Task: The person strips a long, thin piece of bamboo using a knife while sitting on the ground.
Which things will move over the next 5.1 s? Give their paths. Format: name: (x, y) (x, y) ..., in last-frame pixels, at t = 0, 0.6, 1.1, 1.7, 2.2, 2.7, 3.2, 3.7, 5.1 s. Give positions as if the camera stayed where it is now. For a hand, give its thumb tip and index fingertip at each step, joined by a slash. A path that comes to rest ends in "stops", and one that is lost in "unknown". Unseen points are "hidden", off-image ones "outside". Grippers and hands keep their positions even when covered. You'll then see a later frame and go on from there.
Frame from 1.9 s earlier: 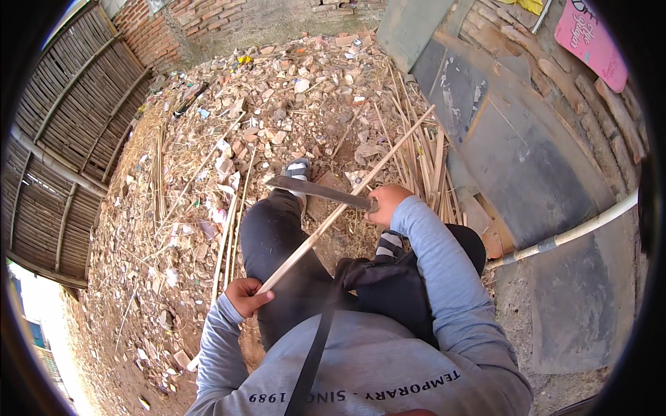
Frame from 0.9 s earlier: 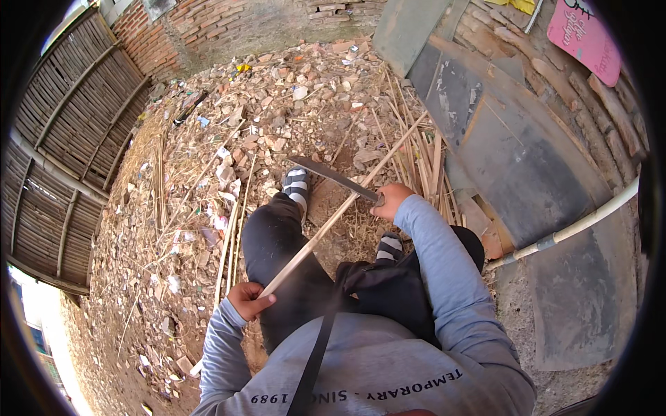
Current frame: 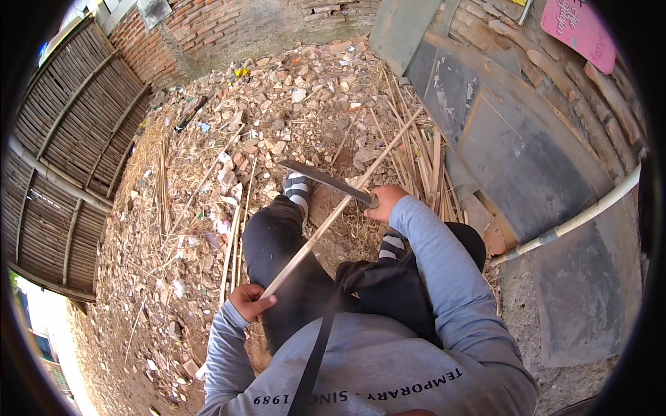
long dark machete knife: (332, 181) (328, 189) (323, 198) (339, 177) (334, 183) (337, 178) stops

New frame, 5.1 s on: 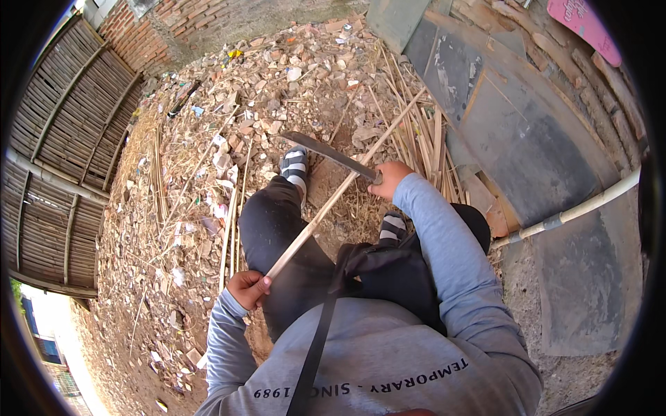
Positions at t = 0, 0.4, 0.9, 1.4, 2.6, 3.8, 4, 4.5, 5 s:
long thin bamboo strip: (330, 203) (330, 202) (329, 201) (329, 201) (332, 202) (321, 183) (335, 189) (342, 180) (312, 182)
long dark machete knife: (335, 155) (335, 154) (333, 154) (333, 153) (327, 171) (341, 125) (362, 122) (374, 127) (315, 168)
left hand: (270, 278)/(266, 293) (269, 277)/(265, 294) (268, 278)/(265, 294) (267, 277)/(264, 295) (267, 277)/(264, 294) (278, 291)/(266, 298) (284, 276)/(271, 280) (279, 243)/(269, 250) (274, 242)/(263, 249)
right hand: (371, 190)/(378, 177) (371, 189)/(376, 177) (368, 190)/(374, 178) (368, 190)/(375, 178) (376, 195)/(382, 183) (382, 169)/(384, 153) (397, 163)/(401, 150) (400, 178)/(407, 173) (362, 185)/(367, 174)

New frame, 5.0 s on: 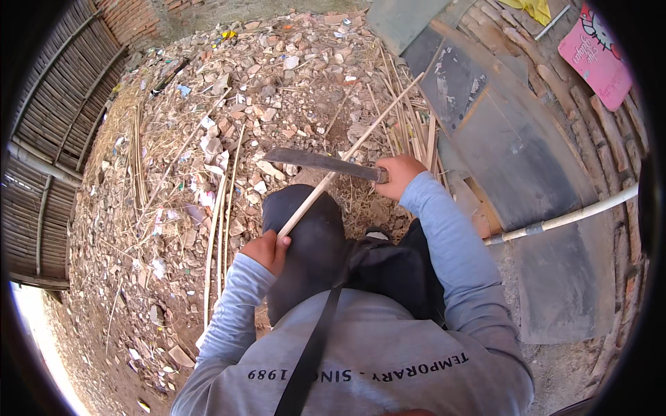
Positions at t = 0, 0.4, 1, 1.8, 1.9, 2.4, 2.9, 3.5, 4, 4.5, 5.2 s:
long thin bamboo strip: (328, 179) (334, 185) (343, 198) (333, 196) (337, 192) (345, 186) stops
long dark machete knife: (330, 164) (334, 178) (341, 191) (333, 189) (329, 192) (329, 190) (334, 173) (340, 169) (339, 168) (327, 186) (328, 184)
left hand: (286, 238)/(273, 246) (286, 246)/(270, 257) (290, 262)/(274, 273) (285, 270)/(268, 277) (284, 270)/(267, 278) (285, 265)/(268, 274) stops
right hand: (377, 185)/(380, 175) (373, 200)/(383, 190) (381, 211)/(384, 201) (369, 213)/(372, 203) (369, 216)/(372, 204) (371, 212)/(371, 201) (370, 205)/(373, 195) (371, 205)/(376, 192) (373, 202)/(378, 192) (366, 211)/(368, 197) (367, 211)/(367, 198)

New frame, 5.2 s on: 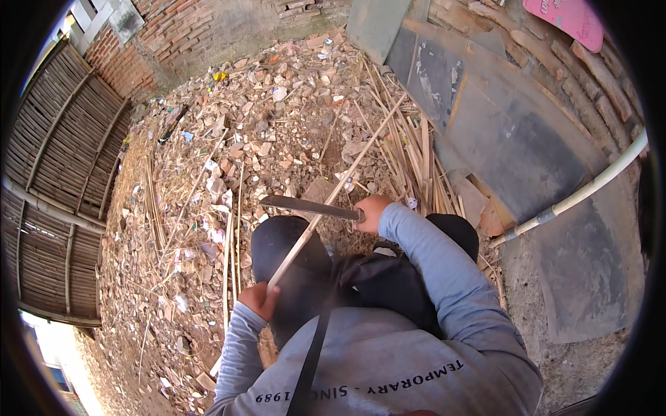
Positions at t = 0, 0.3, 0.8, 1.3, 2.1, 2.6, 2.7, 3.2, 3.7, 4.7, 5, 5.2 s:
long dark machete knife: (315, 208) (315, 208) (315, 208) (315, 209) (315, 209) (316, 210) (315, 210) (316, 206) (323, 197) (319, 202) (318, 208) (329, 183)
right hand: (357, 228)/(358, 215) (355, 228)/(358, 217) (357, 229)/(358, 218) (356, 230)/(358, 218) (356, 231)/(358, 219) (356, 232)/(358, 220) (356, 231)/(358, 219) (360, 226)/(361, 214) (365, 224)/(365, 211) (363, 225)/(360, 214) (362, 225)/(362, 216) (363, 216)/(365, 204)

